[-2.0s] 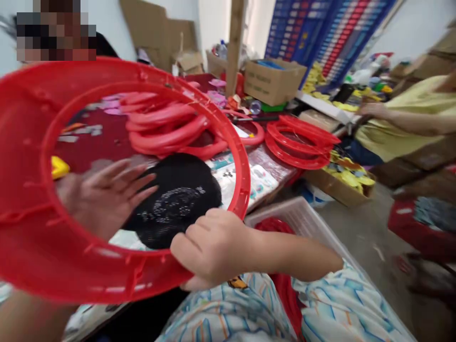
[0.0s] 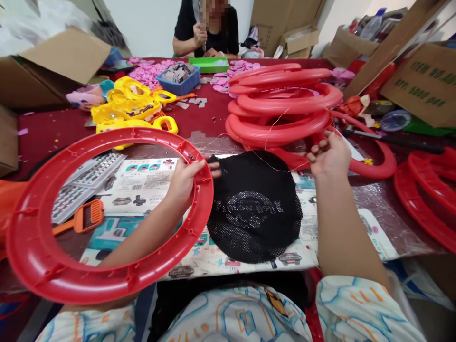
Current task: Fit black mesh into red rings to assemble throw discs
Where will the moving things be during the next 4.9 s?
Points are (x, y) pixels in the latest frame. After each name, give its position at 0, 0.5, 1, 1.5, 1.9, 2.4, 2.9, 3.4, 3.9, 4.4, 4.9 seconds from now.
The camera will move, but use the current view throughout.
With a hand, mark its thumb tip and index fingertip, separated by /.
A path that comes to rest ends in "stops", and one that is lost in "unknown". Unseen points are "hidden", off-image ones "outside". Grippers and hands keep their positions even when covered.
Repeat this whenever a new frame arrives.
red plastic ring half: (110, 216) (107, 213) (117, 206) (107, 208) (121, 203) (137, 200) (124, 207) (105, 198) (118, 201) (121, 186) (144, 217)
thin wire string: (285, 171) (294, 166) (268, 165) (265, 159) (258, 163) (273, 169) (259, 165) (226, 186) (257, 173) (265, 180) (266, 182)
left hand: (208, 158)/(204, 155) (197, 157)/(195, 161) (209, 172)/(200, 167) (219, 180)/(210, 178) (206, 180)/(197, 178) (213, 184)/(202, 182) (213, 184)/(204, 181) (226, 200)/(209, 175) (229, 207)/(213, 179) (230, 210)/(226, 192) (232, 214)/(228, 203)
right hand: (330, 126)/(325, 132) (360, 127)/(346, 130) (342, 148)/(350, 149) (321, 153)/(328, 158) (389, 106)/(350, 134) (402, 143)/(380, 149) (364, 136)/(393, 134) (228, 187)/(228, 186) (221, 193)/(226, 197) (219, 191)/(220, 196) (223, 198)/(224, 202)

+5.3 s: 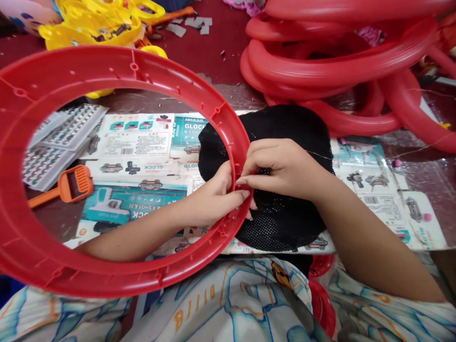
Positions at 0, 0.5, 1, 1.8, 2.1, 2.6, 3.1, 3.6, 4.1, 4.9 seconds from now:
red plastic ring half: (121, 173) (122, 167) (129, 185) (122, 173) (121, 176) (123, 177) (128, 185) (123, 185) (120, 192) (130, 193)
thin wire string: (313, 154) (316, 158) (322, 162) (318, 164) hidden hidden hidden hidden hidden (335, 169)
left hand: (253, 192)/(246, 177) (243, 167)/(245, 169) (251, 179)/(239, 157) (252, 189)/(246, 165) (252, 196)/(247, 172) (253, 206)/(249, 180) (254, 189)/(251, 182) (253, 196)/(249, 173) (250, 192)/(243, 170) (259, 211)/(255, 194)
right hand: (239, 178)/(246, 183) (240, 173)/(243, 175) (249, 161)/(240, 166) (243, 168)/(240, 171) (247, 167)/(248, 174) (246, 167)/(247, 173) (244, 168)/(250, 171) (240, 167)/(246, 169) (246, 166)/(249, 169) (250, 170)/(246, 177)

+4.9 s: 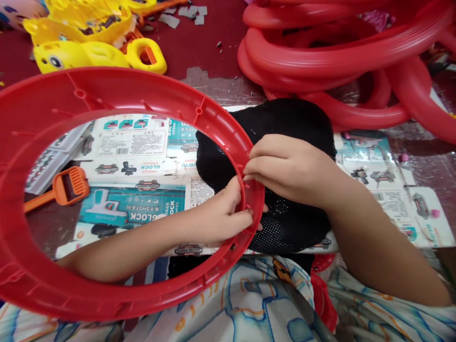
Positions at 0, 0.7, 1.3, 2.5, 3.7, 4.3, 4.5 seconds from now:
red plastic ring half: (125, 195) (128, 208) (130, 203) (135, 213) (140, 218) (138, 208) (142, 212)
thin wire string: (342, 165) (343, 189) hidden (353, 175) hidden hidden hidden
left hand: (260, 211)/(256, 192) (253, 199)/(246, 176) (252, 214)/(253, 196) (260, 226)/(261, 199) (260, 196)/(251, 180) (257, 225)/(265, 199) (262, 233)/(269, 214)
right hand: (250, 168)/(247, 175) (244, 164)/(252, 165) (257, 163)/(251, 175) (254, 172)/(254, 180) (244, 172)/(250, 176) (255, 185)/(255, 192) (256, 190)/(255, 200)

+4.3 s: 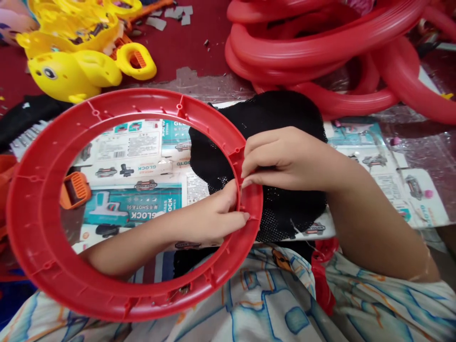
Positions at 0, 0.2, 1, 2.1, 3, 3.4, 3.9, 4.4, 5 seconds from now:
red plastic ring half: (135, 203) (139, 206) (144, 208) (134, 198) (136, 202) (132, 192) (135, 187) (141, 187) (146, 188)
thin wire string: hidden hidden (358, 237) hidden hidden (316, 230) (329, 232) (323, 224) (323, 215)
left hand: (251, 214)/(258, 190) (255, 221)/(262, 203) (266, 221)/(262, 199) (256, 191)/(258, 207) (260, 195)/(260, 209) (254, 204)/(260, 208) (249, 194)/(249, 195) (250, 193)/(245, 197) (251, 195)/(248, 198)
right hand: (244, 175)/(246, 182) (245, 180)/(247, 189) (246, 179)/(252, 188) (241, 175)/(248, 181) (244, 183)/(250, 187) (243, 185)/(246, 193) (246, 186)/(252, 195) (249, 184)/(254, 195) (246, 188)/(244, 198)

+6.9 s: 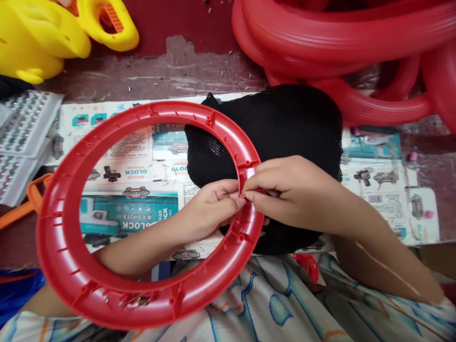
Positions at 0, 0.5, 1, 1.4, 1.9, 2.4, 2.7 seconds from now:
red plastic ring half: (151, 214) (117, 175) (134, 185) (143, 187) (147, 187) (148, 187) (151, 185)
thin wire string: (385, 268) (379, 270) (344, 256) (332, 265) (330, 256) (322, 257) (327, 258)
left hand: (258, 203)/(254, 200) (247, 220)/(257, 213) (254, 225)/(255, 223) (256, 225)/(261, 208) (259, 222)/(261, 211) (254, 221)/(257, 213) (254, 226)/(249, 226)
right hand: (252, 192)/(248, 205) (247, 202)/(255, 217) (252, 212)/(256, 216) (254, 217)/(263, 220) (258, 215)/(269, 221) (253, 214)/(258, 219) (253, 216)/(270, 229)

